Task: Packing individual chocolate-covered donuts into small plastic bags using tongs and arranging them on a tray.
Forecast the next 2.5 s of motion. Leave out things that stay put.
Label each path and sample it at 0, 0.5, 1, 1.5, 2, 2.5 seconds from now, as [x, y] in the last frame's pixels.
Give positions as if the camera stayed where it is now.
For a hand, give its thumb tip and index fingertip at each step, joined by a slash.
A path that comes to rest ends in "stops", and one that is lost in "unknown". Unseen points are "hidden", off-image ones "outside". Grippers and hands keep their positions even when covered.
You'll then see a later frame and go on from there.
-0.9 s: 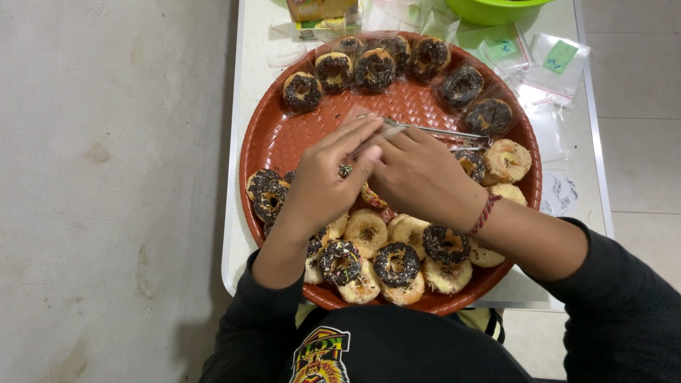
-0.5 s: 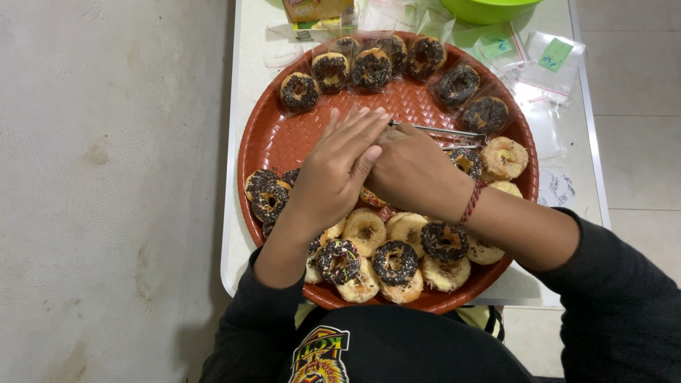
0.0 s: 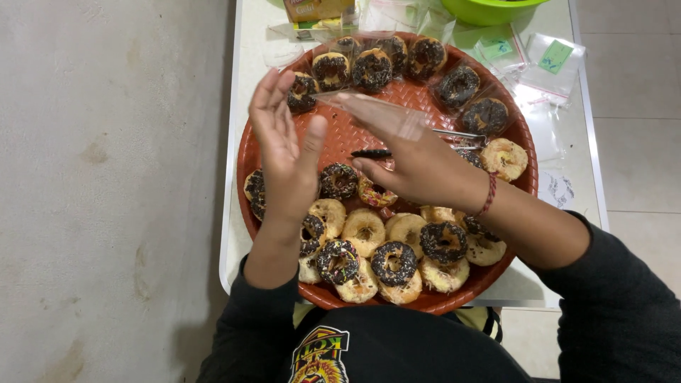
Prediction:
small clear plastic bag: [380, 114] [330, 141] [265, 119] [227, 123] [203, 125] [199, 129]
metal tongs with black tips: [434, 135] [434, 135] [434, 135] [403, 139] [339, 169] [329, 185]
left hand: [323, 120]/[280, 74] [301, 113]/[297, 78] [222, 108]/[228, 90] [180, 120]/[189, 100] [155, 119]/[169, 100] [153, 121]/[166, 102]
right hand: [352, 167]/[333, 102] [335, 190]/[306, 125] [423, 143]/[419, 119] [421, 154]/[414, 129] [373, 182]/[359, 149] [353, 210]/[340, 166]

